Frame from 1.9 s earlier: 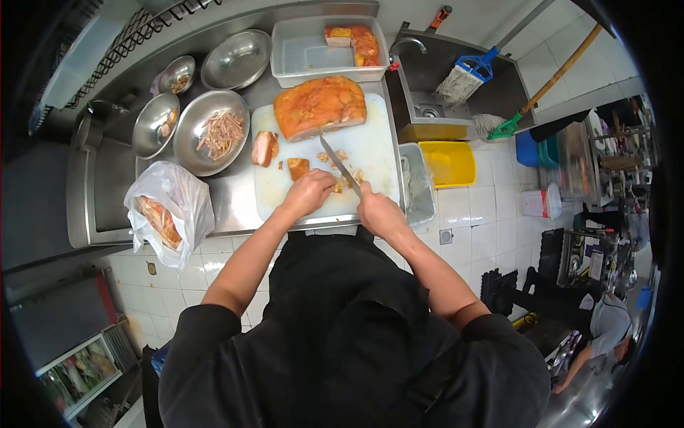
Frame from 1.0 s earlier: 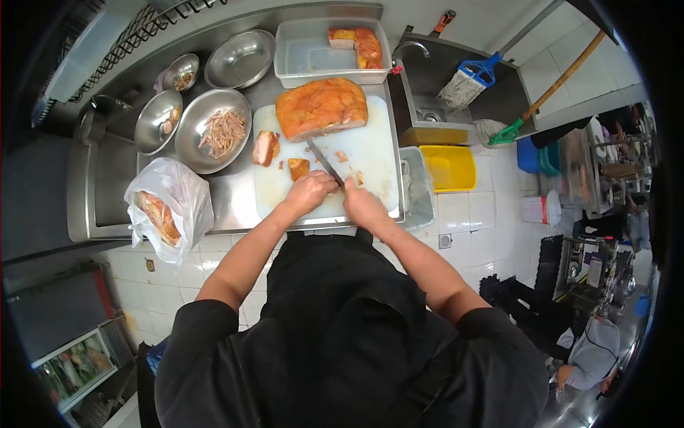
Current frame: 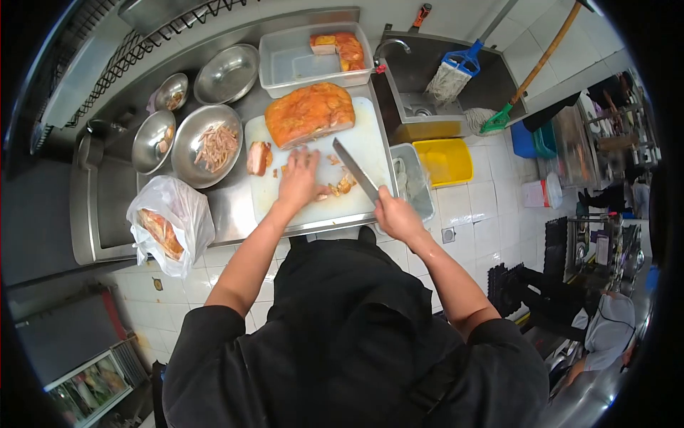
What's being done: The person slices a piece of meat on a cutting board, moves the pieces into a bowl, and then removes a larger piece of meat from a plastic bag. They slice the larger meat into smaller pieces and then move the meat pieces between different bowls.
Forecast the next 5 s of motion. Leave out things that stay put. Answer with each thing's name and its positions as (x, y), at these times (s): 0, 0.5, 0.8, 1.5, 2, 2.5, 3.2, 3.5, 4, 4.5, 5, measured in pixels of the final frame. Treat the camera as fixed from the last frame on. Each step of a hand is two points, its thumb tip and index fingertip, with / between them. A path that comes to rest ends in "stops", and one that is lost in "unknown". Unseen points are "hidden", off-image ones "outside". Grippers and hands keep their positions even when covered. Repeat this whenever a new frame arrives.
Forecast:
large kitchen knife: (360, 175) (374, 176) (378, 180) (368, 180) (360, 176) (355, 172) (354, 171) (341, 168) (377, 169) (396, 188) (357, 180)
pile of chopped meat bits: (345, 184) (345, 184) (351, 180) (356, 184) (353, 181) (355, 182) (351, 181) (356, 177) (354, 178) (361, 177) (350, 176)
left hand: (327, 180)/(320, 155) (329, 188)/(342, 152) (347, 193)/(358, 166) (360, 189)/(361, 180) (355, 186)/(358, 181) (348, 193)/(353, 184) (338, 187)/(342, 179) (335, 186)/(339, 182) (339, 171)/(345, 165) (359, 165)/(339, 149) (357, 163)/(343, 152)
right hand: (378, 204)/(381, 195) (385, 202)/(389, 195) (389, 203)/(394, 197) (384, 212)/(386, 205) (370, 207)/(372, 198) (364, 209)/(369, 201) (365, 201)/(369, 187) (353, 200)/(357, 188) (383, 198)/(389, 190) (396, 203)/(396, 203) (357, 208)/(364, 207)

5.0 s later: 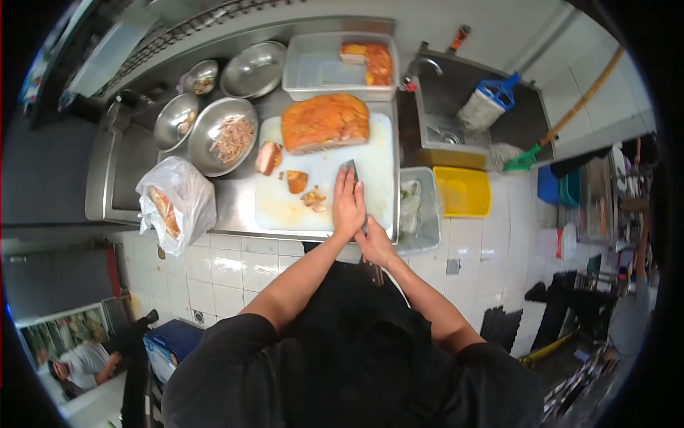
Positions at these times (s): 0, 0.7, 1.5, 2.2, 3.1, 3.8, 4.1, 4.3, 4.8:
large kitchen knife: (358, 198) (317, 135) (363, 200) (343, 195) hidden (355, 193) (365, 199) (360, 197) (351, 193)
pile of chopped meat bits: (354, 193) (198, 84) stops
bunch of small meat slices: (313, 199) (313, 199) (315, 203) (331, 199) (335, 200) stops
left hand: (361, 182)/(351, 168) (181, 76)/(186, 73) (304, 205)/(313, 197) (333, 198)/(334, 191) (330, 201)/(332, 197) (333, 201)/(336, 185) (330, 200)/(343, 186) (332, 198)/(347, 191) (340, 203)/(343, 197)
right hand: (352, 226)/(360, 226) (318, 174)/(322, 168) (362, 229)/(372, 222) (358, 231)/(363, 224) unknown

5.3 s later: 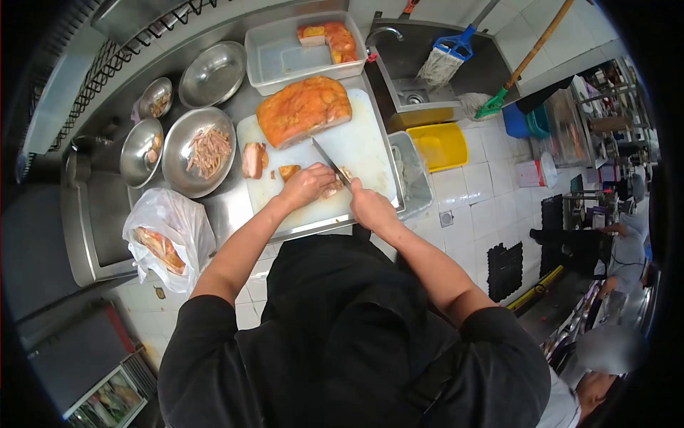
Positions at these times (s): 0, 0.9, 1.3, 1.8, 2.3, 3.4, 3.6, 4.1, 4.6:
large kitchen knife: (336, 169) (339, 183) (334, 177) (340, 190) (342, 175) (373, 178) (372, 174) (351, 166) (349, 175)
bunch of small meat slices: (336, 184) (337, 179) (338, 179) (340, 176) (340, 176) (347, 180) (350, 184) (348, 184) (346, 180)
left hand: (330, 185)/(332, 178) (326, 188)/(331, 181) (327, 186)/(331, 180) (315, 190)/(323, 184) (322, 186)/(326, 181) (350, 186)/(348, 174) (354, 187)/(355, 177) (349, 185)/(352, 179) (343, 188)/(348, 182)
right hand: (359, 197)/(359, 189) (369, 213)/(366, 204) (362, 204)/(361, 196) (369, 215)/(368, 207) (369, 206)/(373, 196) (385, 207)/(391, 200) (384, 202)/(391, 195) (368, 199)/(370, 191) (368, 205)/(370, 195)

